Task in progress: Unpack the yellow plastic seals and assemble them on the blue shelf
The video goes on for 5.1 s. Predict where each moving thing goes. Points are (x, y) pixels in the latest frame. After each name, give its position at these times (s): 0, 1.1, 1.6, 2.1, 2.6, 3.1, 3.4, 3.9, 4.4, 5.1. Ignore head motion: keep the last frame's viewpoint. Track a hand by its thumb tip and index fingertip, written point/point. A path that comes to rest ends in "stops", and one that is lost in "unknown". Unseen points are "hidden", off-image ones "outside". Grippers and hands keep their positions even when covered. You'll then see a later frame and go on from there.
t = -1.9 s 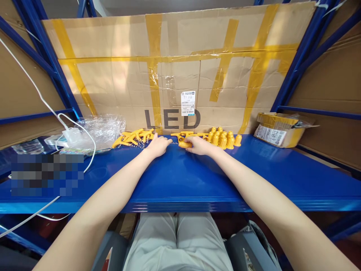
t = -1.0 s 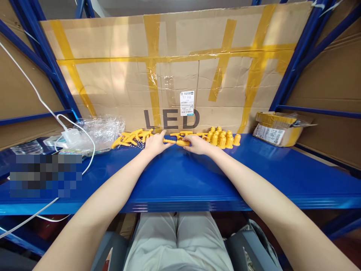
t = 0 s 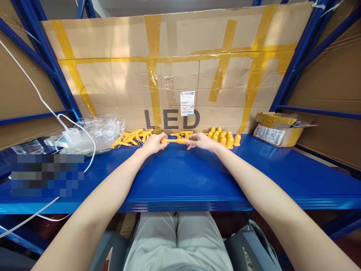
right hand: (185, 142)/(185, 143) (184, 136)/(183, 140) (183, 141)/(184, 139) (183, 137)/(187, 144) (183, 137)/(184, 142) (183, 136)/(186, 144) (182, 139)/(184, 143) (183, 134)/(186, 146) (182, 142)/(186, 140) (183, 134)/(189, 147)

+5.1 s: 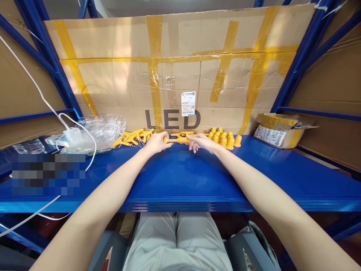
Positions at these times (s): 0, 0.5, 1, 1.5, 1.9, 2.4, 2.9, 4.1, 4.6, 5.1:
yellow T-handle with metal spiral: (168, 140) (168, 140) (168, 140) (168, 139) (168, 139) (181, 123) (169, 129) (170, 132) stops
yellow plastic flared sleeve: (184, 140) (184, 139) (184, 139) (184, 139) (185, 138) (195, 127) (178, 129) (175, 138) stops
left hand: (173, 143)/(168, 140) (174, 143)/(168, 139) (174, 143)/(169, 139) (173, 143)/(168, 138) (174, 145)/(171, 136) (166, 137)/(164, 127) (161, 138)/(161, 133) (163, 139)/(164, 137) (158, 138)/(160, 138) unknown
right hand: (183, 134)/(190, 147) (183, 140)/(187, 141) (183, 136)/(187, 144) (185, 134)/(184, 142) (186, 134)/(184, 139) (197, 124)/(199, 126) (175, 136)/(175, 132) (178, 138)/(178, 136) (224, 137)/(224, 134) (224, 143)/(221, 140)

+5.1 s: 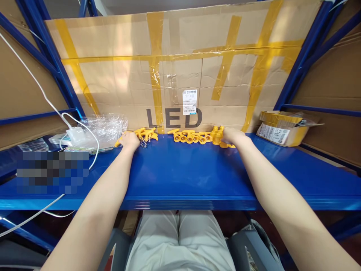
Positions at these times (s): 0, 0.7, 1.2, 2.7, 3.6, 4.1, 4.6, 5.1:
yellow T-handle with metal spiral: (120, 140) (120, 139) (120, 138) (166, 147) (170, 140) stops
yellow plastic flared sleeve: (231, 145) (204, 147) (198, 146) (190, 145) (189, 139) stops
right hand: (226, 141)/(223, 138) (202, 142)/(205, 143) (197, 143)/(198, 143) (191, 149)/(188, 143) (188, 142)/(186, 137) (188, 143)/(185, 138) (190, 144)/(191, 136) (188, 136)/(190, 135)

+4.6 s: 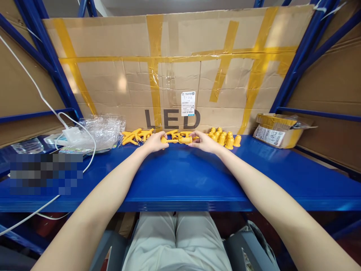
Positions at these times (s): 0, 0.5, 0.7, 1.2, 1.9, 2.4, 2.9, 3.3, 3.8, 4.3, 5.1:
yellow T-handle with metal spiral: (166, 141) (168, 140) (167, 139) (167, 140) (168, 141) (168, 141) (168, 141) (167, 141) (168, 141) (168, 141) (191, 119)
yellow plastic flared sleeve: (186, 140) (185, 139) (184, 139) (184, 139) (183, 140) (184, 140) (184, 140) (183, 140) (183, 141) (183, 141) (203, 125)
left hand: (166, 145)/(166, 140) (168, 145)/(168, 139) (168, 144)/(169, 138) (168, 145)/(168, 139) (172, 145)/(167, 139) (171, 144)/(167, 139) (171, 144)/(167, 139) (171, 144)/(167, 139) (170, 144)/(166, 139) (171, 144)/(167, 138) (173, 139)/(170, 126)
right hand: (188, 145)/(189, 137) (186, 137)/(188, 137) (186, 139)/(188, 137) (187, 144)/(186, 134) (186, 143)/(186, 137) (185, 143)/(187, 139) (184, 136)/(191, 145) (184, 143)/(185, 139) (184, 138)/(187, 146) (185, 135)/(187, 144) (202, 124)/(202, 123)

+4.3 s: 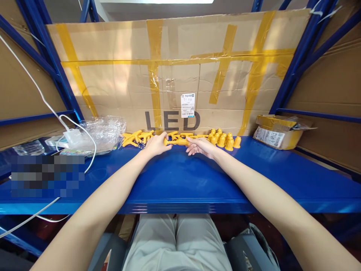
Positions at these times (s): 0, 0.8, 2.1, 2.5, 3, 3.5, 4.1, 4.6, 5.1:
yellow T-handle with metal spiral: (168, 142) (190, 120) hidden hidden hidden hidden hidden hidden hidden
yellow plastic flared sleeve: (183, 142) (203, 126) (206, 141) (206, 141) (206, 141) hidden hidden hidden hidden
yellow T-handle with metal spiral: hidden hidden hidden hidden (127, 140) (124, 136) (132, 133) (146, 130) (158, 139)
yellow plastic flared sleeve: hidden hidden (229, 146) (228, 146) (210, 148) (196, 148) (196, 147) (192, 148) (191, 147)
left hand: (171, 145)/(167, 140) (173, 141)/(170, 127) (171, 145)/(172, 138) (171, 145)/(172, 138) (169, 144)/(170, 143) (135, 143)/(136, 139) (135, 134)/(136, 131) (148, 130)/(146, 132) (158, 140)/(157, 138)
right hand: (185, 137)/(187, 145) (202, 125)/(202, 124) (226, 132)/(228, 133) (224, 137)/(226, 139) (208, 143)/(210, 143) (192, 142)/(196, 144) (193, 139)/(196, 143) (189, 147)/(192, 147) (188, 145)/(188, 142)

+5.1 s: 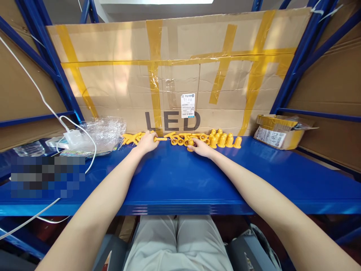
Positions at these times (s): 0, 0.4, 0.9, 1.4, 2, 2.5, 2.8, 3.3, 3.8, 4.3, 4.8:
yellow T-handle with metal spiral: (159, 139) (165, 142) (168, 142) (167, 142) (168, 141) (168, 142) (168, 142) (168, 142) (168, 142) (173, 135) (191, 130)
yellow plastic flared sleeve: (191, 148) (189, 144) (186, 142) (185, 142) (185, 140) (184, 141) (184, 141) (183, 142) (184, 142) (190, 133) (199, 136)
left hand: (158, 141)/(157, 138) (165, 143)/(164, 142) (170, 144)/(170, 141) (169, 144)/(170, 141) (171, 143)/(170, 139) (171, 145)/(168, 140) (172, 145)/(168, 139) (172, 145)/(169, 139) (173, 145)/(169, 140) (176, 146)/(174, 128) (172, 145)/(173, 135)
right hand: (188, 146)/(188, 142) (189, 147)/(188, 142) (186, 146)/(183, 141) (186, 147)/(184, 137) (188, 136)/(187, 143) (185, 143)/(184, 142) (186, 142)/(184, 140) (185, 141)/(187, 144) (185, 138)/(190, 146) (194, 129)/(193, 132) (199, 139)/(195, 134)

